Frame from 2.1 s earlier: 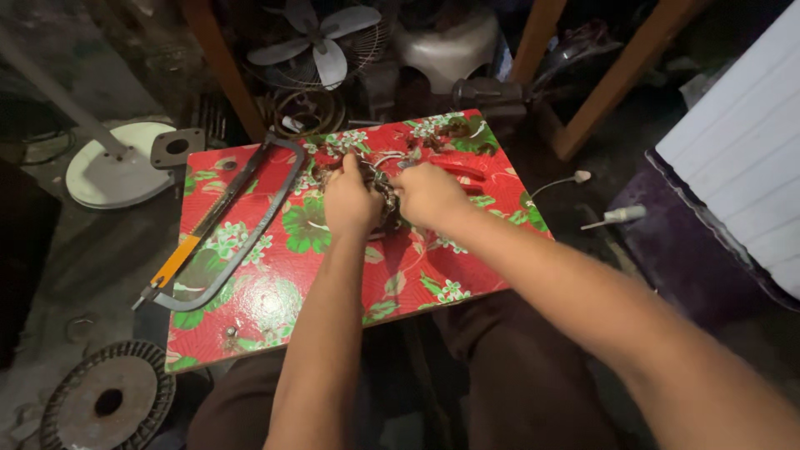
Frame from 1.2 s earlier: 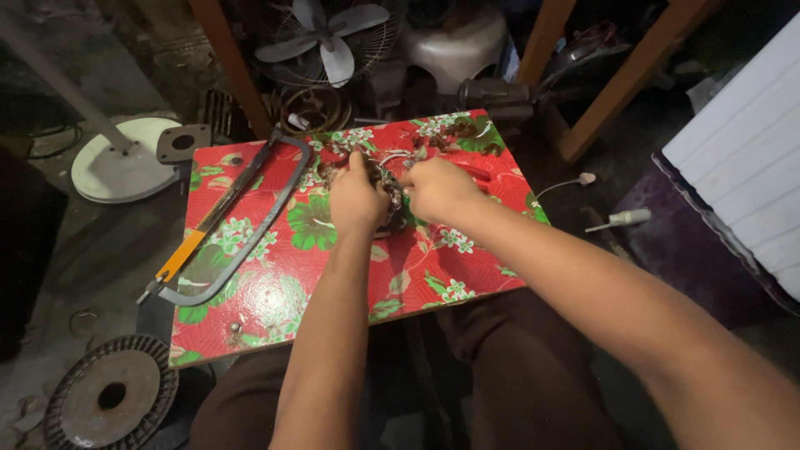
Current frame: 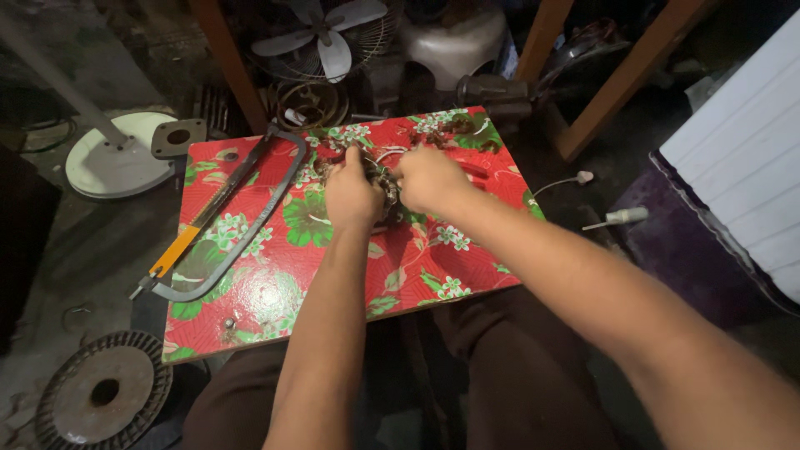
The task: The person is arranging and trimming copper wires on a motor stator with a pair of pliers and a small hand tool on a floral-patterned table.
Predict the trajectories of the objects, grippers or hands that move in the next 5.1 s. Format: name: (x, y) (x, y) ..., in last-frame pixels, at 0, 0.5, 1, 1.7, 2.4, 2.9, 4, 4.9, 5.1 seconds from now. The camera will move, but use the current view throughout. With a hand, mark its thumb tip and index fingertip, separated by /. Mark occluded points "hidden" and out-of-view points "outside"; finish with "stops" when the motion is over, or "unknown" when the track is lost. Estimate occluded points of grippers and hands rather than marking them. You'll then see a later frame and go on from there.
red-handled pliers: (464, 167) (464, 167) (464, 167) (464, 167) (464, 167) (464, 167) (464, 167) (425, 178) (424, 181)
small screwdriver-like tool: hidden hidden (397, 183) (394, 179) (391, 180) hidden (411, 179) (442, 216) (442, 216)
right hand: (404, 185)/(397, 180) (399, 192)/(392, 187) (404, 186)/(395, 176) (402, 185)/(396, 180) (417, 196)/(393, 178) (390, 186)/(396, 182) (428, 189)/(418, 177) (461, 200)/(458, 189) (459, 190)/(453, 181)

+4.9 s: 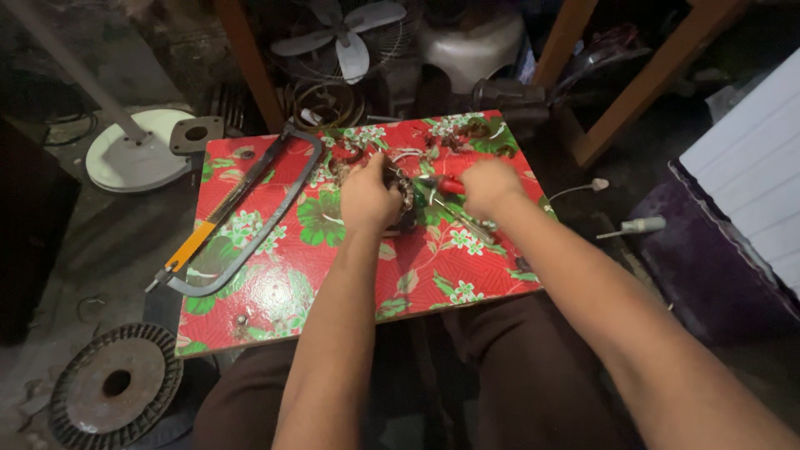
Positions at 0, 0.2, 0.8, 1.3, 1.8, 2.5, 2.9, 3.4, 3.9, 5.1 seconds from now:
red-handled pliers: (448, 184) (445, 187) (430, 173) (430, 168) (429, 165) (435, 168) (441, 180) (453, 182) (452, 180) (468, 180)
right hand: (479, 205)/(477, 195) (478, 196)/(472, 186) (476, 184)/(468, 173) (482, 175)/(465, 163) (468, 161)/(459, 155) (483, 170)/(468, 168) (476, 195)/(476, 190) (483, 201)/(475, 191) (470, 204)/(468, 182) (477, 202)/(479, 183)

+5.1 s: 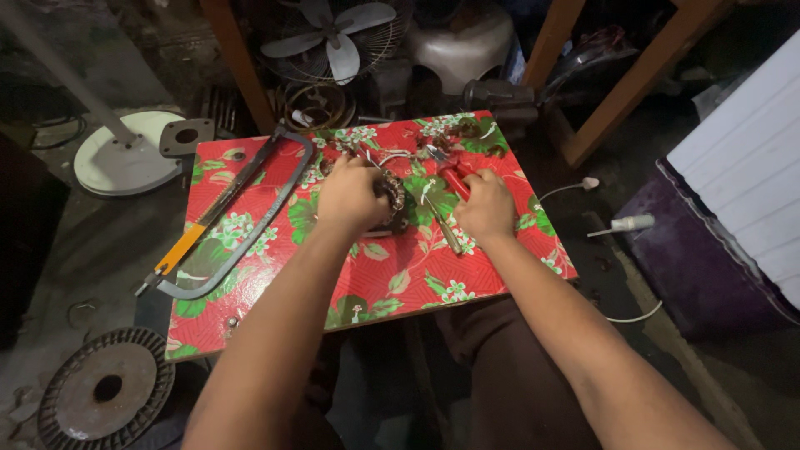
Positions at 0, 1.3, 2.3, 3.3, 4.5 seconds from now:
right hand: (465, 202)/(467, 183) (455, 194)/(469, 184) (454, 195)/(465, 179) (409, 190)/(405, 180) (407, 191)/(402, 178)

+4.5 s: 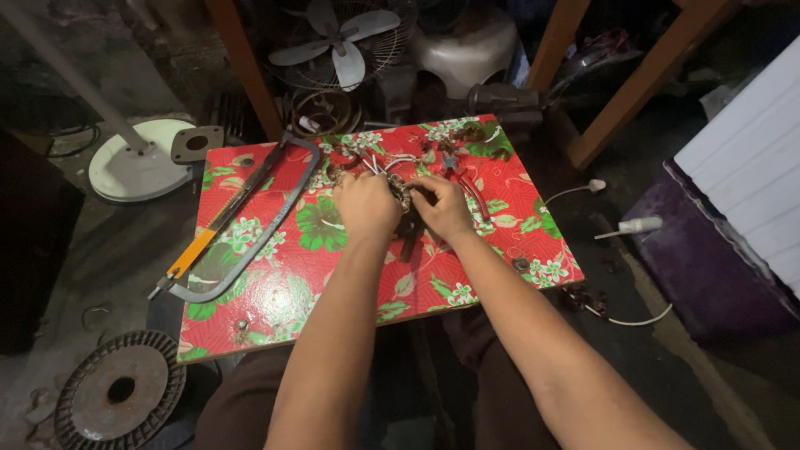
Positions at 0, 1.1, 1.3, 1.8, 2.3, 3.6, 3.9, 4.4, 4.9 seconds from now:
motor stator with copper windings: (391, 204) (391, 204) (390, 205) (389, 204) (388, 205) (380, 206) (371, 206) (382, 205) (382, 202)
left hand: (388, 193)/(382, 190) (386, 195)/(383, 192) (388, 190)/(385, 191) (385, 197)/(385, 188) (386, 193)/(385, 191) (411, 188)/(410, 174) (416, 180)/(411, 164) (402, 188)/(384, 184) (400, 191)/(386, 188)

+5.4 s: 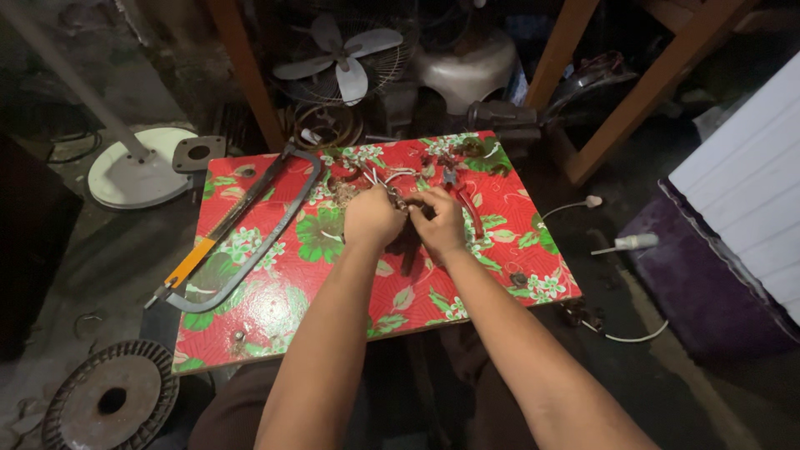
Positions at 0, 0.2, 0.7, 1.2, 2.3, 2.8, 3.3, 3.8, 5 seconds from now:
left hand: (400, 208)/(384, 203) (401, 205)/(382, 201) (400, 207)/(387, 205) (395, 206)/(387, 204) (393, 202)/(380, 192) (395, 203)/(382, 192) (389, 204)/(374, 188) (365, 163)/(359, 156) (387, 229)/(366, 175)
right hand: (412, 209)/(408, 199) (410, 211)/(408, 202) (409, 210)/(407, 201) (409, 212)/(406, 205) (410, 211)/(408, 204) (409, 207)/(406, 198) (413, 207)/(408, 203) (415, 207)/(406, 197) (410, 242)/(402, 233)

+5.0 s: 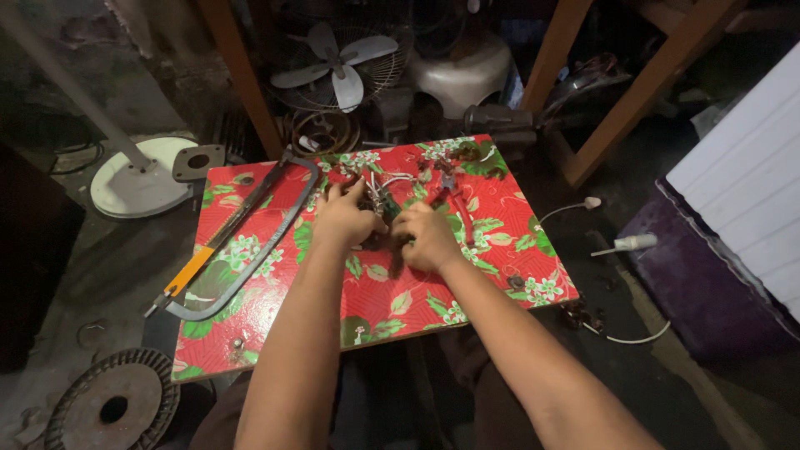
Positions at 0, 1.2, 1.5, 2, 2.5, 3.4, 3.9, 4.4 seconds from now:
small screwdriver-like tool: (398, 256) (440, 204) (440, 206) (430, 215) (417, 232) (442, 203) (437, 206) (435, 206)
left hand: (382, 233)/(361, 179) (382, 219)/(376, 186) (384, 215)/(374, 186) (382, 207)/(375, 186) stops
right hand: (405, 244)/(397, 236) (427, 203)/(440, 196) (426, 209)/(438, 201) (409, 213)/(415, 212) (403, 233)/(403, 225) (427, 194)/(422, 198) stops

